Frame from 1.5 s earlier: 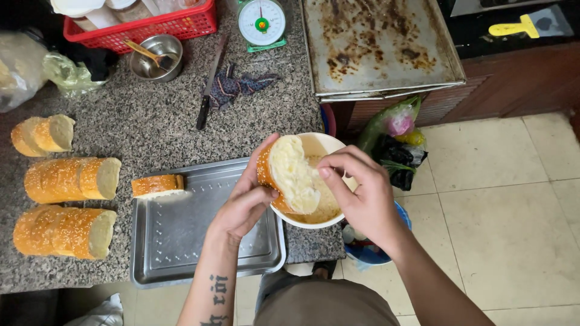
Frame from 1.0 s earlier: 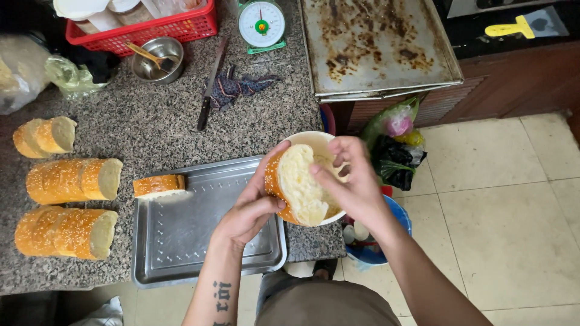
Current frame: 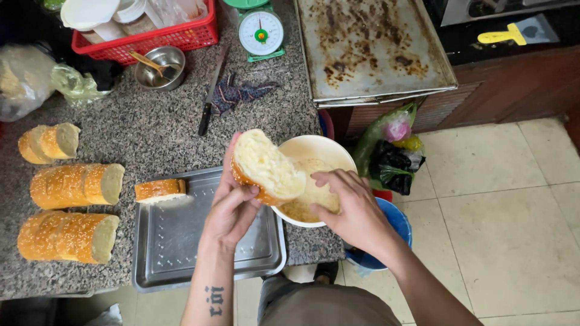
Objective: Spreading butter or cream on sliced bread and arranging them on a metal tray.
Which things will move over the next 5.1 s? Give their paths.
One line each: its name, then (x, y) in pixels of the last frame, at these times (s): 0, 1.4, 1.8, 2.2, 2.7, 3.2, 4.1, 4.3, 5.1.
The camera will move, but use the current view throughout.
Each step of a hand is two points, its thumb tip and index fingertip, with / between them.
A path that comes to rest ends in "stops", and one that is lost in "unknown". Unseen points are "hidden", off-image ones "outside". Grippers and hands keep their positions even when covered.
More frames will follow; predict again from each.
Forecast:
sesame bread slice: (266, 168) (315, 181) (316, 183) (318, 177) (286, 168) (298, 177) (251, 182) (199, 185) (210, 189)
left hand: (257, 190)/(239, 136) (315, 206)/(321, 166) (314, 209)/(321, 171) (317, 204)/(321, 160) (273, 188)/(275, 132) (283, 200)/(285, 141) (233, 204)/(228, 148) (190, 205)/(172, 170) (206, 206)/(193, 195)
right hand: (315, 211)/(314, 182) (372, 158)/(370, 144) (382, 155)/(377, 147) (386, 155)/(379, 149) (306, 183)/(303, 170) (306, 171)/(320, 158) (303, 143)/(301, 125) (252, 175)/(261, 149) (229, 181)/(245, 182)

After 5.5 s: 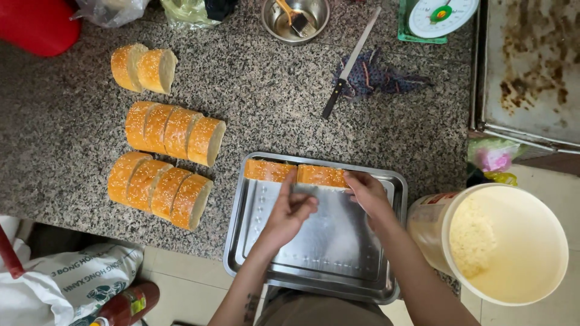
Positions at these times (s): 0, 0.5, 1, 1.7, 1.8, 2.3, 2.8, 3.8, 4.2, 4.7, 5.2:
sesame bread slice: (323, 177) (312, 170) stops
sesame bread slice: (191, 201) (191, 201) (184, 189) (394, 205) (438, 206) (501, 223) (487, 214) (548, 243) (552, 248) (544, 240) outside
left hand: (312, 201)/(290, 173) (175, 213)/(180, 222) (179, 182)/(169, 206) (371, 194)/(346, 148) (440, 224)/(388, 145) (468, 246)/(495, 196) (461, 240)/(476, 194) (506, 257)/(523, 193) (472, 240)/(492, 167) (470, 236)/(477, 161) (566, 292)/(544, 199)
right hand: (344, 173)/(350, 176) (336, 155)/(339, 150) (330, 170)/(330, 161) (398, 232)/(413, 170) (429, 235)/(448, 174) outside outside outside (536, 244)/(547, 230) (567, 270)/(579, 239) outside

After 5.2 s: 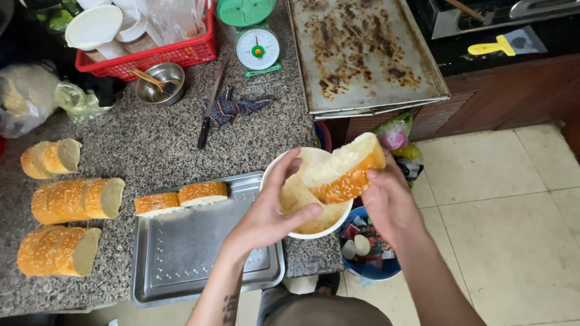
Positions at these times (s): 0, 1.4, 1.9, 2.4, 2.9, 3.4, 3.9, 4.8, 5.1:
sesame bread slice: (347, 169) (319, 190) (286, 176) (298, 186) (295, 192) (292, 190) (295, 193) (208, 182) (226, 177)
left hand: (324, 213)/(303, 153) (319, 214)/(319, 178) (274, 195)/(275, 147) (277, 204)/(280, 152) (277, 208)/(281, 157) (274, 203)/(277, 153) (275, 208)/(279, 156) (201, 190)/(189, 177) (222, 177)/(211, 180)
right hand: (366, 176)/(359, 143) (393, 167)/(381, 160) (341, 179)/(338, 162) (317, 178)/(315, 176) (321, 171)/(325, 162) (318, 199)/(315, 201) (312, 188)/(336, 162) (248, 173)/(256, 150) (248, 173)/(258, 152)

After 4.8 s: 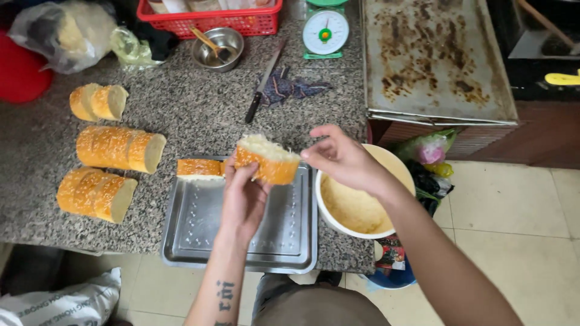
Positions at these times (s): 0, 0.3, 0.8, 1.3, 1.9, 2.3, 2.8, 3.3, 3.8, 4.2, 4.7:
sesame bread slice: (266, 159) (278, 157) (298, 173) (294, 173) (280, 170) stops
sesame bread slice: (147, 152) (147, 152) (147, 152) (147, 152) (147, 152) (147, 152) (152, 146) (153, 131) (151, 113) (216, 128) (341, 157)
left hand: (255, 166)/(242, 151) (274, 156)/(258, 157) (287, 178)/(278, 178) (290, 189)/(274, 174) (226, 203)/(214, 178) (160, 184)/(160, 190) (150, 145)/(156, 170) (152, 127)/(163, 156) (163, 111)/(141, 124) (204, 125)/(197, 106) (341, 189)/(337, 122)
right hand: (306, 158)/(314, 136) (300, 158)/(308, 137) (315, 174)/(321, 161) (316, 175)/(320, 162) (304, 148)/(309, 133) (243, 138)/(242, 126) (221, 136)/(224, 126) (224, 134)/(229, 124) (233, 129)/(234, 119) (243, 164)/(264, 109) (405, 179)/(408, 163)

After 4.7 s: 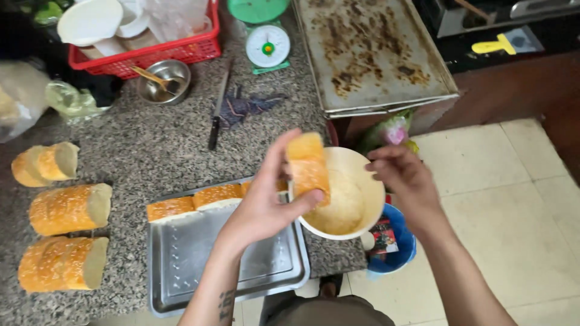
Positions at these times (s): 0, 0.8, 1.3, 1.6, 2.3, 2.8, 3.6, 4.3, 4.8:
sesame bread slice: (308, 169) (359, 189) (363, 176) (347, 177) (340, 184) (315, 172) (329, 181) (375, 168) (376, 183)
left hand: (318, 198)/(299, 134) (349, 212)/(352, 175) (355, 205)/(351, 160) (321, 198)/(315, 143) (304, 203)/(302, 144) (286, 196)/(279, 135) (302, 200)/(294, 141) (344, 199)/(322, 161) (355, 211)/(365, 149)
right hand: (377, 173)/(376, 157) (437, 159)/(430, 161) (434, 160)/(426, 160) (389, 172)/(384, 161) (371, 182)/(356, 169) (360, 201)/(354, 196) (349, 195)/(353, 191) (373, 177)/(375, 148) (400, 156)/(388, 141)

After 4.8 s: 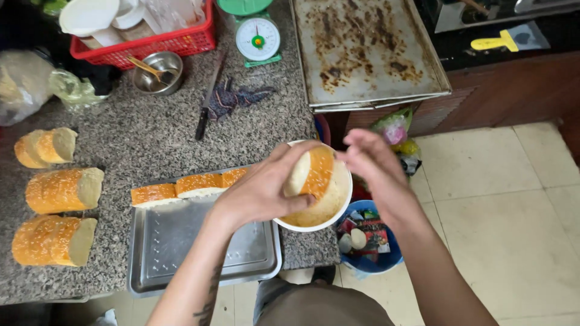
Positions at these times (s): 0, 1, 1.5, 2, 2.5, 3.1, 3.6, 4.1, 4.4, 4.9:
sesame bread slice: (309, 176) (315, 183) (282, 168) (297, 185) (298, 187) (290, 183) (278, 175) (264, 174) (258, 173) (220, 180)
left hand: (305, 205)/(319, 144) (316, 208)/(320, 169) (268, 189)/(271, 135) (268, 202)/(280, 145) (270, 202)/(282, 144) (260, 201)/(275, 140) (249, 196)/(264, 133) (245, 191)/(255, 131) (240, 190)/(247, 130) (199, 211)/(195, 151)
right hand: (352, 152)/(347, 137) (376, 148)/(370, 144) (335, 164)/(331, 152) (319, 154)/(316, 148) (301, 165)/(300, 160) (319, 148)/(312, 134) (313, 179)/(310, 178) (359, 173)/(359, 163) (395, 179)/(400, 160) (361, 160)/(362, 142)

